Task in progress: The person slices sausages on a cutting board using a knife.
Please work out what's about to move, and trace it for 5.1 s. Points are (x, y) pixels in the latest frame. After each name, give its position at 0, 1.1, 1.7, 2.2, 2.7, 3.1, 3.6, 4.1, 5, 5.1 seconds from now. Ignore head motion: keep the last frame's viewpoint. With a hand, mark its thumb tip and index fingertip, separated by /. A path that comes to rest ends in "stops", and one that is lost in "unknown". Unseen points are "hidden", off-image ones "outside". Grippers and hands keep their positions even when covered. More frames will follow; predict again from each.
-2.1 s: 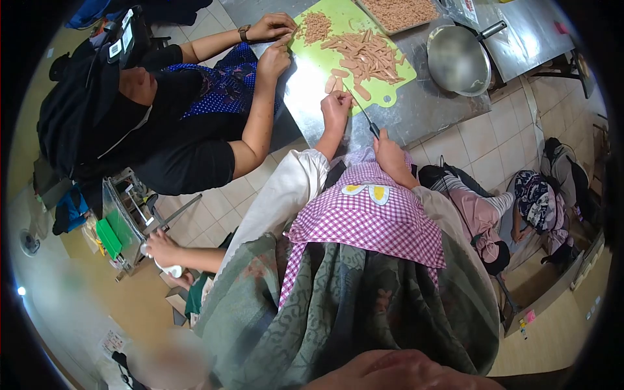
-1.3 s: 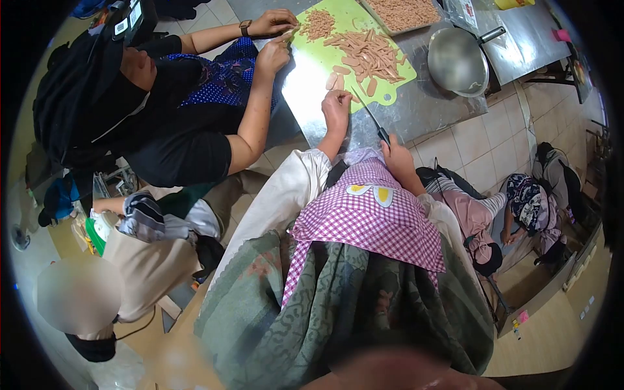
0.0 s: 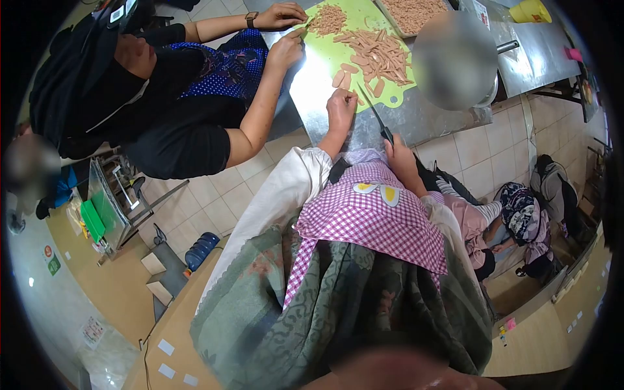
black-handled knife: (376, 114) (375, 120) (379, 129) (377, 126) (391, 121) (389, 117) (385, 116) (382, 119) (386, 124) (386, 123)
pink sausage slice: hidden hidden hidden (366, 71) (367, 97) stops
left hand: (354, 98)/(353, 96) (362, 105)/(360, 102) (385, 92)/(383, 80) (370, 75)/(364, 66) (366, 95)/(364, 92) (365, 105)/(367, 100) (365, 100)/(363, 96) stops

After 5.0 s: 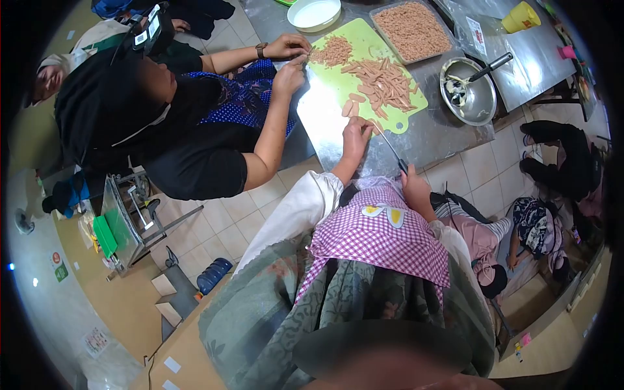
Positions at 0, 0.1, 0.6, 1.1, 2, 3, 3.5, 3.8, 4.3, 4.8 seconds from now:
black-handled knife: (393, 150) (393, 149) (389, 140) (389, 145) (393, 152) (384, 144) (391, 156) (393, 160) (388, 154) (387, 137)
left hand: (371, 129)/(369, 126) (371, 128)/(369, 125) (371, 128)/(369, 126) (370, 128)/(369, 125) (371, 129)/(370, 127) (373, 136)/(371, 133) (374, 137)/(372, 135) (374, 138)/(373, 135) (356, 116)/(346, 101) (358, 114)/(352, 102)
right hand: (402, 172)/(409, 168) (401, 171)/(409, 167) (399, 165)/(406, 162) (398, 168)/(405, 168) (400, 174)/(407, 172) (393, 167)/(401, 168) (399, 179)/(406, 177) (402, 183)/(409, 182) (399, 176)/(406, 172) (396, 159)/(405, 160)

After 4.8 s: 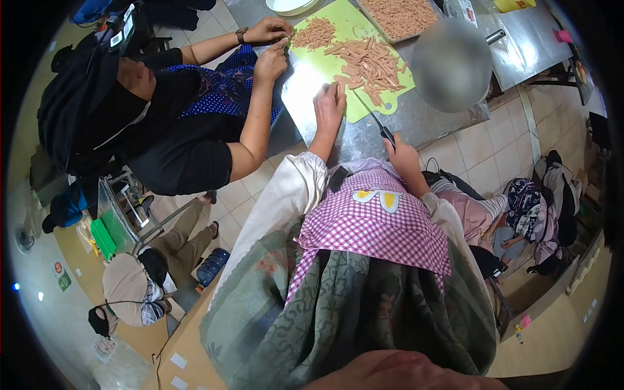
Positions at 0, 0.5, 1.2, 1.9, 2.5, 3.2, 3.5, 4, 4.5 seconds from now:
left hand: (344, 96)/(337, 84) (335, 91)/(331, 83) (334, 89)/(331, 83) (342, 88)/(336, 85) (334, 88)/(328, 84) (345, 99)/(336, 85) (337, 95)/(332, 87) (350, 105)/(336, 85) (349, 101)/(339, 84)

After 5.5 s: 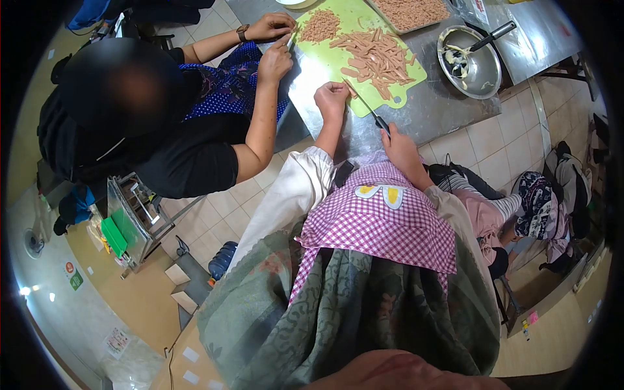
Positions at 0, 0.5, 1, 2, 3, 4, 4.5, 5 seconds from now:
left hand: (346, 87)/(343, 87) (347, 88)/(343, 87) (348, 89)/(344, 87) (346, 88)/(344, 88) (347, 91)/(345, 89) (348, 76)/(342, 72) (347, 86)/(345, 80) (352, 84)/(348, 80)

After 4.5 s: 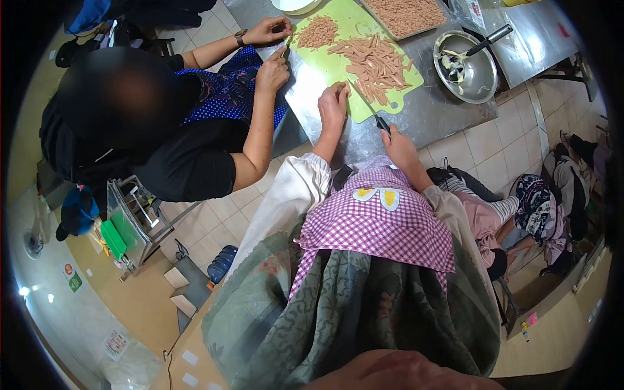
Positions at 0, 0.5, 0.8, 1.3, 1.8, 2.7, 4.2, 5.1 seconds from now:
pink sausage slice: (346, 89) (351, 90) (351, 91) (351, 90) (349, 90) (356, 79) hidden hidden
pink sausage slice: hidden hidden hidden hidden hidden hidden (346, 59) (354, 105)
left hand: (344, 91)/(342, 85) (349, 89)/(345, 85) (349, 88)/(345, 84) (347, 88)/(345, 86) (346, 88)/(343, 87) (358, 78)/(358, 67) (350, 65)/(345, 58) (358, 106)/(356, 102)
right hand: (383, 132)/(391, 131) (379, 131)/(387, 129) (377, 130)/(386, 129) (384, 143)/(392, 142) (375, 131)/(384, 131) (385, 146)/(392, 145) (379, 136)/(387, 134) (385, 134)/(393, 133)

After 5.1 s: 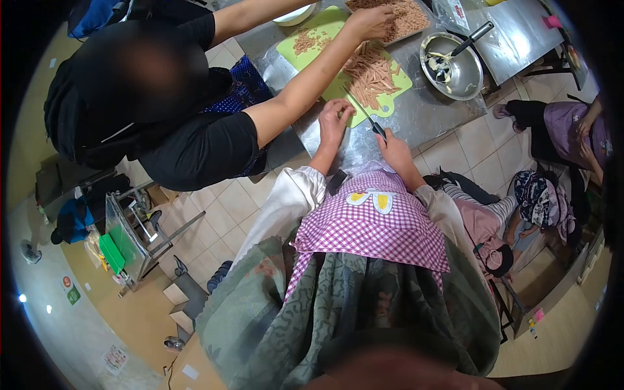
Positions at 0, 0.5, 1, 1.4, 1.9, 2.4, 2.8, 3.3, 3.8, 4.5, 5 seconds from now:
black-handled knife: (367, 115) (364, 118) (363, 116) (361, 119) (373, 131) (367, 126) (364, 123) (373, 136) (370, 138) (371, 114) (363, 119)
left hand: (351, 110)/(348, 106) (343, 108)/(340, 103) (343, 104)/(341, 106) (343, 106)/(342, 106) (344, 105)/(342, 105) (342, 106)/(341, 104) (343, 106)/(341, 103) (344, 107)/(342, 105) (360, 81)/(353, 71) (344, 101)/(337, 95) (344, 105)/(340, 101)
right hand: (378, 136)/(386, 136) (375, 138)/(383, 136) (375, 137)/(383, 135) (373, 139)/(381, 136) (384, 154)/(392, 152) (379, 147)/(387, 144) (372, 141)/(381, 140) (383, 155)/(392, 155) (382, 155)/(390, 153) (381, 134)/(391, 134) (376, 139)/(383, 138)

